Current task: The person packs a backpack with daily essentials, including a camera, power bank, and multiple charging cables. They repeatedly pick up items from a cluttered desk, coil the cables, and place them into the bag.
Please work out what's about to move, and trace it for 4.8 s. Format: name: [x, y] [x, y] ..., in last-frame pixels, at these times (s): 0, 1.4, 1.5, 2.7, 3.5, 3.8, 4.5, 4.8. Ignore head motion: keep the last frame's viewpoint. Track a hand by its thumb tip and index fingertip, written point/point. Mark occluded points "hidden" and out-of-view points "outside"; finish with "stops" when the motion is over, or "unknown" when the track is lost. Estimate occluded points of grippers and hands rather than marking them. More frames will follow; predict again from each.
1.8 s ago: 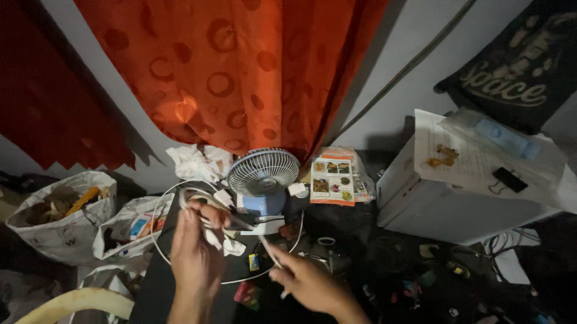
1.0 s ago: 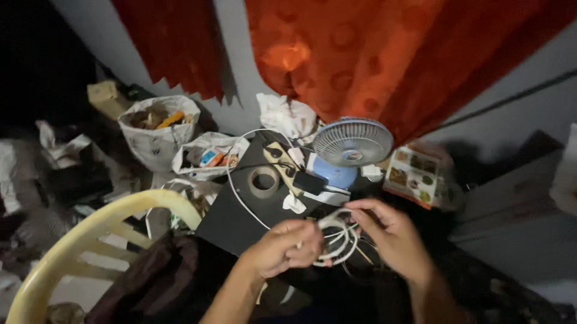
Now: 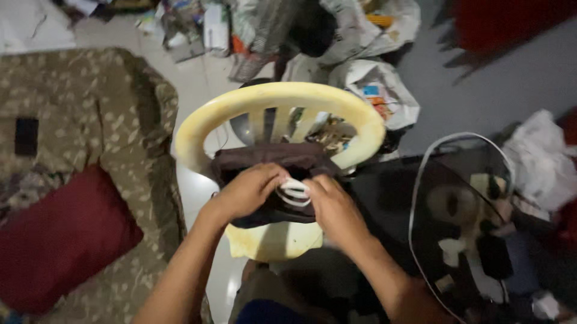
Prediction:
white charging cable: [294, 192] [270, 187] hidden hidden hidden hidden hidden hidden
black and brown backpack: [270, 184] [280, 194] [282, 195] [289, 176] [289, 176] [289, 176] hidden hidden
left hand: [281, 181]/[283, 179] [267, 207]/[269, 206] [269, 209]/[273, 207] [380, 248]/[381, 234] outside outside outside outside
right hand: [309, 194]/[305, 184] [276, 177]/[272, 172] [271, 179]/[268, 175] [383, 253]/[386, 239] outside outside outside outside

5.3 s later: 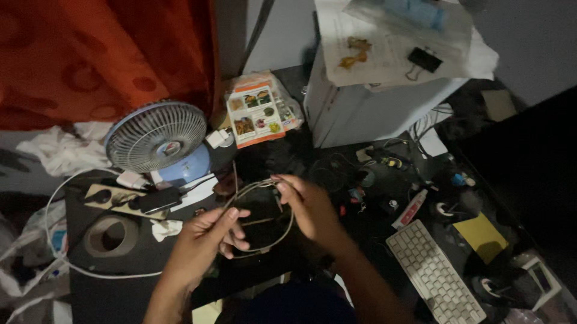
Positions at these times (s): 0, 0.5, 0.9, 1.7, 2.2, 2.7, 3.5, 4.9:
beige charging cable: [260, 216] [231, 214] [190, 203] [209, 248] [237, 259] [250, 247] [186, 299] hidden
left hand: [230, 211]/[246, 217] [192, 227]/[217, 243] [128, 223]/[153, 236] [134, 231]/[192, 236] [216, 239]/[236, 263] [211, 256]/[235, 257] [152, 292]/[177, 290] outside
right hand: [281, 185]/[273, 178] [310, 148]/[302, 140] [241, 227]/[238, 193] [219, 224]/[209, 213] [223, 262]/[218, 251] [269, 193]/[265, 188] outside/[148, 294] outside

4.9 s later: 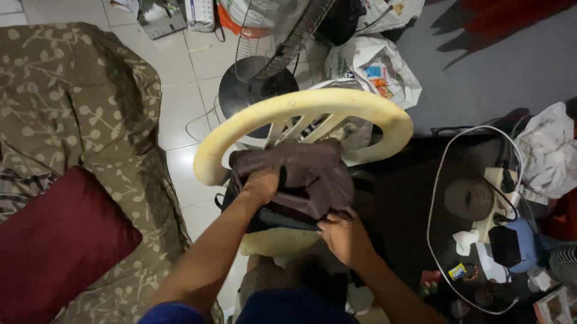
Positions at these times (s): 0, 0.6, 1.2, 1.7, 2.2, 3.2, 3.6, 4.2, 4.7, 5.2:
white charger plug: [540, 280] [540, 280] [540, 280] [540, 280] [540, 280] [540, 280] [541, 301] outside [541, 311] [460, 266]
black and brown backpack: [290, 187] [289, 194] [295, 194] [290, 190] [276, 176] stops
left hand: [273, 183]/[275, 175] [291, 186]/[292, 167] [282, 176]/[281, 167] [265, 153]/[270, 141] [365, 237]/[367, 219] [530, 318]/[533, 310] [507, 290]/[513, 282] outside/[536, 318] [539, 262]/[503, 296] [461, 283]/[476, 264]
right hand: [320, 232]/[319, 224] [325, 239]/[328, 233] [325, 246]/[323, 239] [329, 251]/[328, 242] [368, 252]/[373, 234] outside/[517, 320] [506, 314]/[510, 307] outside/[519, 318] [544, 311]/[549, 291] [440, 244]/[412, 232]

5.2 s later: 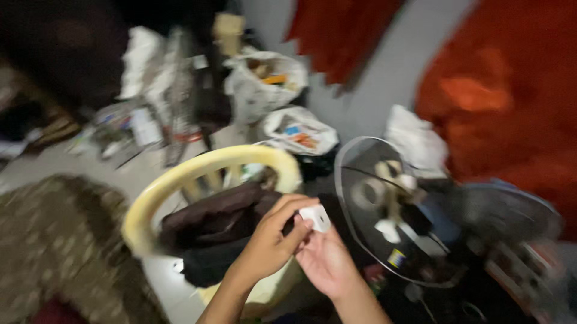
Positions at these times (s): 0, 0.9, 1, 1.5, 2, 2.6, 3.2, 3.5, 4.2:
white charger plug: [315, 217] [214, 221] [209, 225] hidden hidden hidden hidden hidden hidden
black and brown backpack: [221, 232] [233, 226] [233, 226] [219, 231] [233, 233] [219, 231] [225, 212] stops
left hand: [305, 223]/[310, 207] [217, 255]/[214, 256] [217, 256]/[214, 258] [213, 228]/[208, 227] [222, 234]/[214, 230] [233, 222]/[225, 226] [353, 272]/[348, 262] outside [412, 288]/[419, 264]
right hand: [323, 215]/[302, 214] [217, 217]/[217, 221] [222, 217]/[219, 221] [241, 253]/[240, 237] [262, 265]/[251, 252] [268, 266]/[261, 254] outside/[408, 317] outside outside

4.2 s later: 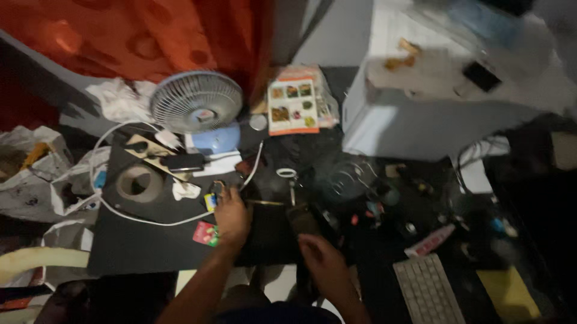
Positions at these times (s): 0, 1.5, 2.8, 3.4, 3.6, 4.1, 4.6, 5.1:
black and brown backpack: [113, 302] [113, 302] [117, 299] [130, 293] [131, 291] [126, 291] [118, 296] [131, 291]
thin metal tools: hidden [87, 317] [155, 286] [148, 287] [151, 284] [135, 295] [143, 300] hidden
left hand: [247, 205]/[232, 186] outside outside/[140, 322] [155, 323]/[156, 319] outside/[156, 320] outside/[140, 322] outside outside/[147, 322]
right hand: [303, 247]/[300, 239] [81, 316]/[87, 292] [155, 286]/[152, 286] [147, 286]/[148, 280] [147, 288]/[147, 282] [131, 303]/[130, 302] [147, 294]/[144, 293] [157, 301]/[158, 304]

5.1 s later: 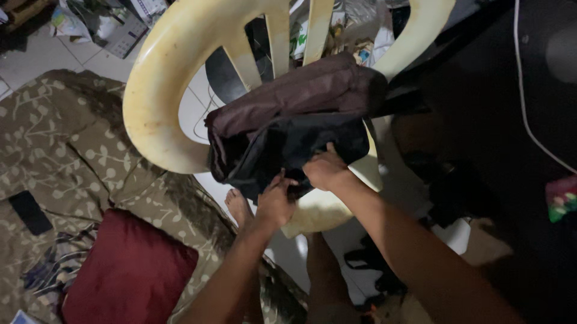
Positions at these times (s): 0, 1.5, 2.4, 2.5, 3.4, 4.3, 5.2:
black and brown backpack: [293, 131] [286, 129] [286, 129] [286, 129] [286, 129] [292, 147] [423, 236]
dark compact camera: hidden outside outside outside [404, 207] [284, 185] hidden
left hand: [292, 200]/[293, 182] outside outside outside [356, 210]/[355, 202] [292, 226]/[284, 199] [474, 227]/[488, 185]
right hand: [318, 175]/[308, 173] outside outside outside [417, 216]/[418, 195] [299, 186]/[287, 179] outside

